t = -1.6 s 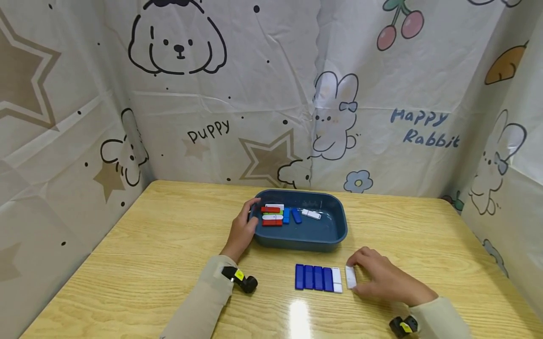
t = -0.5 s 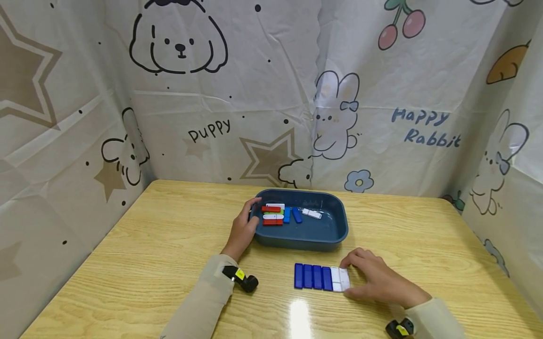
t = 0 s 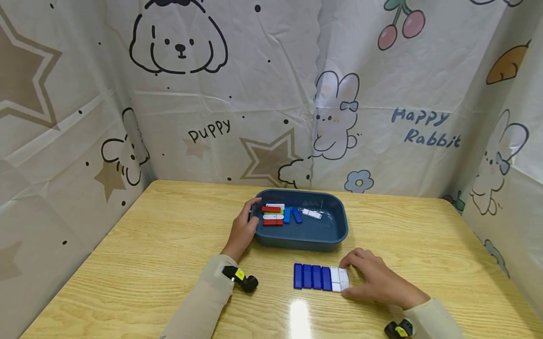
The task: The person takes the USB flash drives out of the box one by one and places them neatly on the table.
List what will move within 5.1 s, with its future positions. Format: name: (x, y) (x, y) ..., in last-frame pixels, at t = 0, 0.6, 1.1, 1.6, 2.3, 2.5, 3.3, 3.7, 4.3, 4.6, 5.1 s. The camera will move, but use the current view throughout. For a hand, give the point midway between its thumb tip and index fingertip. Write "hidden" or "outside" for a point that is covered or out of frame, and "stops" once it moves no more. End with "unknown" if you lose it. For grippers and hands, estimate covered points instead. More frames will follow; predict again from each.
right hand: (331, 275) (331, 275) (331, 267) (327, 239) (313, 220) (309, 216) (306, 218) stops

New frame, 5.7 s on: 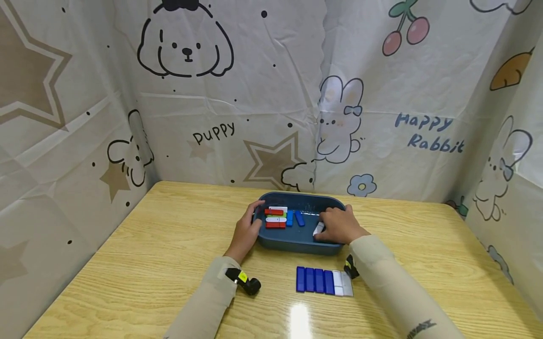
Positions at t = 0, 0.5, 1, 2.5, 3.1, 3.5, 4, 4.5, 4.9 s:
white USB flash drive: (319, 228) (319, 227) (330, 220) (361, 280) (359, 283) stops
right hand: (310, 227) (310, 226) (319, 219) (347, 274) (345, 278) (344, 276) stops

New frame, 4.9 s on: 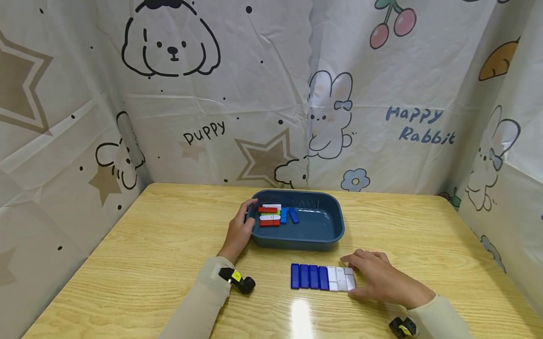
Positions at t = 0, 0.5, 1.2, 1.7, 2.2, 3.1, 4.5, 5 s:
right hand: (334, 273) (334, 274) (329, 266) (310, 237) (297, 224) (288, 219) (289, 226) (288, 228)

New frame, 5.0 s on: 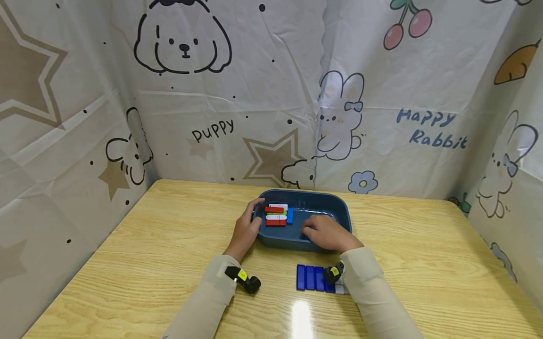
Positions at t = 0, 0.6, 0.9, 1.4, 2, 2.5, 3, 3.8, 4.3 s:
dark blue USB flash drive: (306, 226) (310, 227) (307, 226) (307, 222) (310, 215) (312, 224) (316, 255) (304, 306) (302, 316)
right hand: (295, 228) (295, 228) (294, 226) (296, 221) (298, 216) (301, 226) (305, 254) (293, 304) (290, 315)

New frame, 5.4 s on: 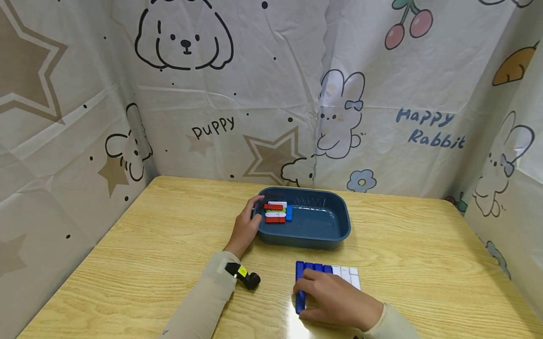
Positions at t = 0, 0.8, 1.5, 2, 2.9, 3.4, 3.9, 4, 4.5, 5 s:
light blue USB flash drive: (289, 213) (289, 213) (289, 213) (289, 213) (289, 213) (289, 214) (293, 220) (293, 220) (295, 221) (296, 223)
right hand: (288, 300) (288, 301) (294, 268) (291, 228) (286, 208) (286, 210) (285, 215) (284, 216) (284, 220) (285, 223)

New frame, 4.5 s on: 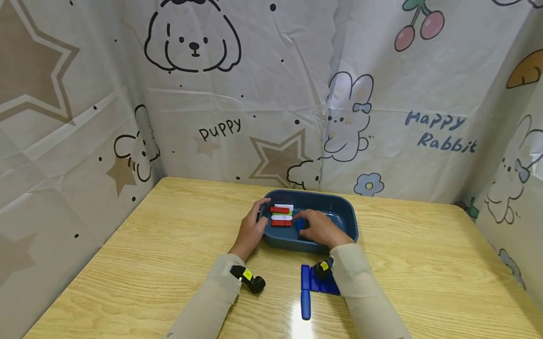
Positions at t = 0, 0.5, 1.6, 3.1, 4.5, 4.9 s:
light blue USB flash drive: (301, 224) (302, 226) (304, 220) (329, 255) (323, 313) (323, 319)
right hand: (290, 223) (291, 226) (292, 220) (316, 260) (307, 312) (306, 317)

